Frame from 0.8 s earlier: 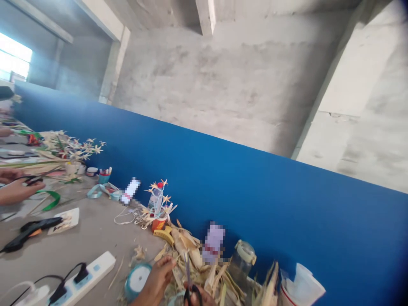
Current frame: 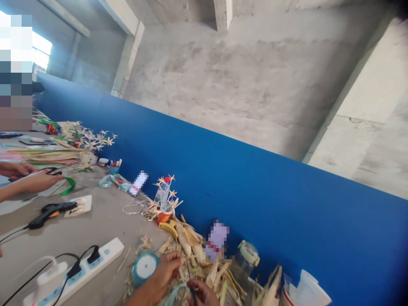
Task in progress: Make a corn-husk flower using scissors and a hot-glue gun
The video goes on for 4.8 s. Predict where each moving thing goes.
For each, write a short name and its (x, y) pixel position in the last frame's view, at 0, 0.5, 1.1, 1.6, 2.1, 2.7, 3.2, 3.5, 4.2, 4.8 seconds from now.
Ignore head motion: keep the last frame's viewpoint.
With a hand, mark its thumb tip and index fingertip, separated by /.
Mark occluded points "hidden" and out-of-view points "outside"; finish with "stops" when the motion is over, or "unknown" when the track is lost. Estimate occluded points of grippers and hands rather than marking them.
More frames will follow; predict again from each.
small corn husk strip: (182, 259) (182, 260) (182, 260) (181, 259) (184, 259) (187, 265) (189, 268) (193, 276) stops
left hand: (186, 259)/(181, 264) (185, 261)/(180, 265) (184, 263)/(180, 266) (182, 265)/(178, 266) (187, 258)/(180, 264) (191, 263)/(184, 270) (191, 263)/(185, 270) (195, 276)/(187, 282) (193, 268)/(190, 284) (195, 279)/(189, 285)

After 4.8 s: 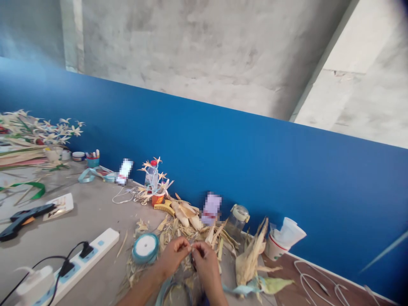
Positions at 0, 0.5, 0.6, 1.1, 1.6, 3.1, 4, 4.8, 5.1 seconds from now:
small corn husk strip: (191, 247) (193, 240) (193, 241) (192, 245) (184, 237) (187, 269) (193, 253) (168, 227) (170, 228)
dark blue hot-glue gun: hidden hidden hidden hidden hidden (209, 296) outside stops
left hand: (193, 247)/(188, 253) (188, 239)/(190, 242) (188, 241)/(191, 242) (192, 245)/(196, 243) (185, 233)/(185, 238) (183, 276)/(184, 278) (190, 255)/(194, 257) (171, 225)/(167, 231) (173, 227)/(167, 234)
right hand: (193, 249)/(190, 252) (201, 243)/(202, 248) (198, 244)/(200, 249) (195, 246)/(196, 249) (200, 241)/(202, 246) (191, 300)/outside (199, 268)/(195, 268) (192, 247)/(190, 247) (181, 239)/(184, 239)

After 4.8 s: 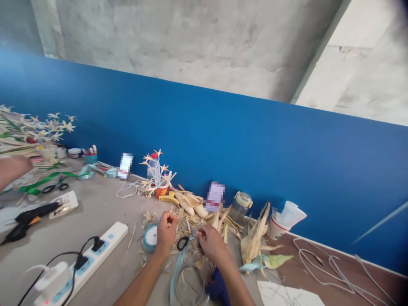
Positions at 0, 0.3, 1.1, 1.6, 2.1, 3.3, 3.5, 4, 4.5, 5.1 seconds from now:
black-handled scissors: (186, 241) (186, 241) (186, 241) (186, 241) (191, 238) (196, 237) (207, 234) (194, 245) stops
wide pale corn husk piece: hidden hidden (191, 223) (184, 219) (183, 219) (189, 224) (185, 218) stops
left hand: (178, 216)/(174, 221) (179, 217)/(174, 224) (193, 226)/(194, 226) (187, 221)/(185, 221) (186, 220)/(185, 224) (191, 225)/(193, 223) (189, 221)/(189, 222) stops
right hand: (200, 234)/(198, 234) (188, 228)/(191, 227) (196, 224)/(196, 229) (203, 247)/(202, 240) (208, 234)/(204, 229) (199, 240)/(194, 225) (203, 230)/(199, 224) (193, 252)/(190, 239) stops

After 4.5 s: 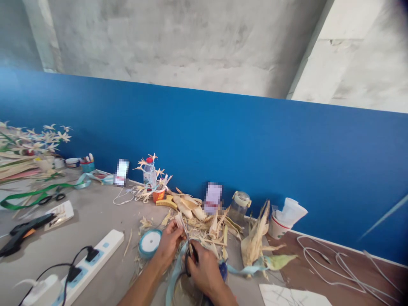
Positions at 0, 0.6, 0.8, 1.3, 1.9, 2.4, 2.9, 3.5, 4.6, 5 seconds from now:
black-handled scissors: (190, 248) (189, 249) (190, 248) (196, 245) (205, 241) (215, 237) (205, 241) (206, 240) (192, 252) (193, 251)
wide pale corn husk piece: (180, 222) (178, 221) (180, 221) (182, 223) (196, 235) (190, 230) (192, 233) (194, 236) (183, 230) (184, 233)
left hand: (185, 226)/(184, 225) (184, 226)/(184, 224) (185, 226)/(184, 222) (187, 228)/(185, 229) (196, 240)/(197, 241) (192, 236)/(190, 237) (193, 235)/(193, 237) (194, 235)/(192, 237) (184, 224)/(179, 230) (185, 224)/(184, 229)
right hand: (190, 257)/(187, 243) (191, 257)/(185, 245) (190, 254)/(183, 242) (191, 246)/(192, 234) (201, 242)/(205, 229) (212, 234)/(216, 226) (200, 240)/(203, 228) (200, 241)/(203, 229) (187, 258)/(185, 250) (189, 256)/(186, 249)

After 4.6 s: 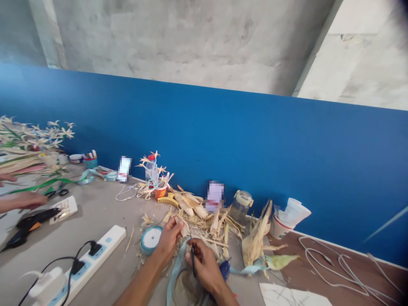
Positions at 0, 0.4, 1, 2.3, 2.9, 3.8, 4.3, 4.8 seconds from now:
black-handled scissors: (193, 250) (194, 249) (202, 239) (200, 244) (200, 243) (209, 236) (198, 246) (194, 246)
wide pale corn husk piece: (184, 228) (185, 230) (192, 242) (186, 234) (191, 233) (195, 231) (187, 227) (187, 227)
left hand: (185, 221)/(180, 227) (186, 222)/(185, 227) (196, 234)/(194, 238) (188, 223)/(188, 226) (189, 226)/(185, 231) (187, 226)/(190, 230) (188, 225)/(186, 222) unknown
right hand: (187, 255)/(185, 247) (189, 253)/(187, 246) (197, 242)/(199, 230) (195, 243)/(196, 233) (195, 241)/(198, 229) (206, 241)/(209, 227) (193, 247)/(193, 235) (190, 252)/(189, 239)

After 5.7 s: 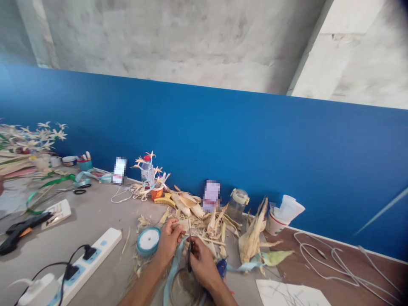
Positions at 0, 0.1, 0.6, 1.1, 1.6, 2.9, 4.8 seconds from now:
black-handled scissors: (191, 246) (191, 246) (190, 246) (191, 248) (188, 250) (187, 254) (192, 249)
wide pale corn husk piece: (183, 225) (183, 225) (183, 226) (180, 221) (178, 220) (174, 219) (176, 224)
left hand: (184, 224)/(180, 223) (184, 224)/(180, 223) (184, 224)/(180, 222) (180, 222)/(177, 217) (175, 217)/(177, 210) (173, 217)/(175, 218) (177, 220)/(177, 221)
right hand: (186, 253)/(184, 240) (186, 252)/(183, 240) (186, 252)/(184, 242) (188, 253)/(184, 247) (187, 258)/(182, 249) (185, 261)/(181, 256) (187, 248)/(186, 245)

